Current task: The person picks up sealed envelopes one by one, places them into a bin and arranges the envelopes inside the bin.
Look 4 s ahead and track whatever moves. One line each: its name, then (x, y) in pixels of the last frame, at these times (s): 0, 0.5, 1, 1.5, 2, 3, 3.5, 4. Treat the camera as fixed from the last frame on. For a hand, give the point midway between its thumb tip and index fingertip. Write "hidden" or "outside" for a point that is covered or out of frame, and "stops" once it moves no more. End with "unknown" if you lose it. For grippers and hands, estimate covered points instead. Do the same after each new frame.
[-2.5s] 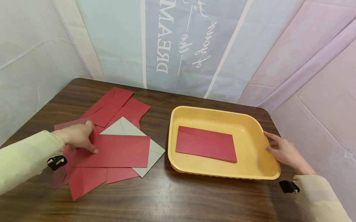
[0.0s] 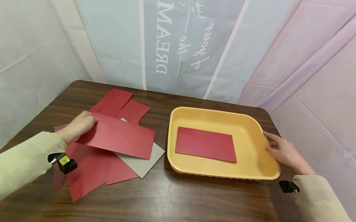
red envelope: (117, 136) (120, 126) (134, 118) (161, 125) (181, 132) (206, 136) (205, 138) (205, 142)
left hand: (96, 123) (96, 113) (109, 106) (135, 108) (158, 117) (187, 120) (186, 117) (187, 126)

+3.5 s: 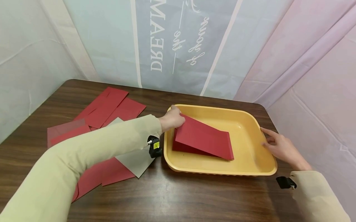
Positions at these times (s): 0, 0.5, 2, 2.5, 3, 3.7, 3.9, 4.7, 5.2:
red envelope: (202, 136) (201, 140) (203, 143) stops
grey envelope with gold seal: (134, 157) (134, 157) (134, 157) (134, 157) (134, 157) (134, 157) (134, 157) (134, 157) (127, 146)
left hand: (182, 115) (183, 124) (186, 128) (187, 111) (175, 106) (152, 112) (146, 116) (122, 134) (118, 137)

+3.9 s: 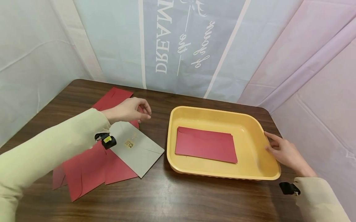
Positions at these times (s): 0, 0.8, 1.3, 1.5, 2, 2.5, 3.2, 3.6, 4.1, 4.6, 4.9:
grey envelope with gold seal: (133, 147) (133, 147) (134, 146) (134, 145) (136, 138) (135, 136) (135, 137) (135, 137) (134, 136) (134, 132) (133, 131)
left hand: (150, 117) (127, 134) (123, 136) (122, 137) (120, 137) (122, 137) (116, 133) (116, 133) (113, 128) (113, 120) (109, 117)

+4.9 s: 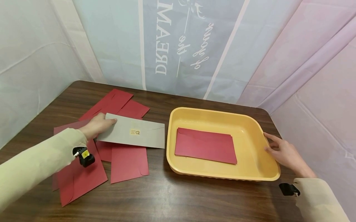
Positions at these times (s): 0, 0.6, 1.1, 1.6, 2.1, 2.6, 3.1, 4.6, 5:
grey envelope with gold seal: (133, 131) (131, 128) (130, 117) (136, 116) (150, 124) (162, 127) (175, 129) (207, 140) (207, 142)
left hand: (110, 118) (107, 112) (102, 103) (109, 104) (124, 108) (135, 109) (151, 116) (189, 126) (187, 122)

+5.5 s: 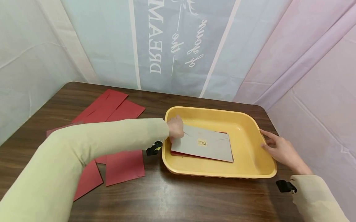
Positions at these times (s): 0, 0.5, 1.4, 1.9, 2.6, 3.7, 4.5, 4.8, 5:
red envelope: (125, 163) (125, 163) (125, 163) (125, 163) (125, 163) (130, 147) (132, 145) stops
left hand: (182, 127) (183, 128) (177, 125) (158, 122) (134, 134) (129, 141) (125, 144) (115, 132) (111, 130)

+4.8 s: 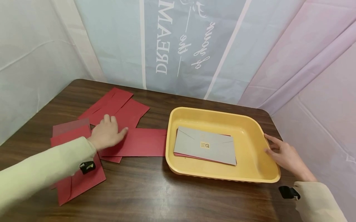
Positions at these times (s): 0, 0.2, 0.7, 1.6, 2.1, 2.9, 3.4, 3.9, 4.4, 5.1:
red envelope: (136, 142) (136, 142) (136, 143) (135, 139) (133, 134) (128, 114) (132, 101) (148, 104) (168, 113) (197, 131)
left hand: (121, 130) (116, 128) (120, 134) (116, 123) (116, 117) (101, 98) (105, 86) (124, 90) (144, 97) (180, 115)

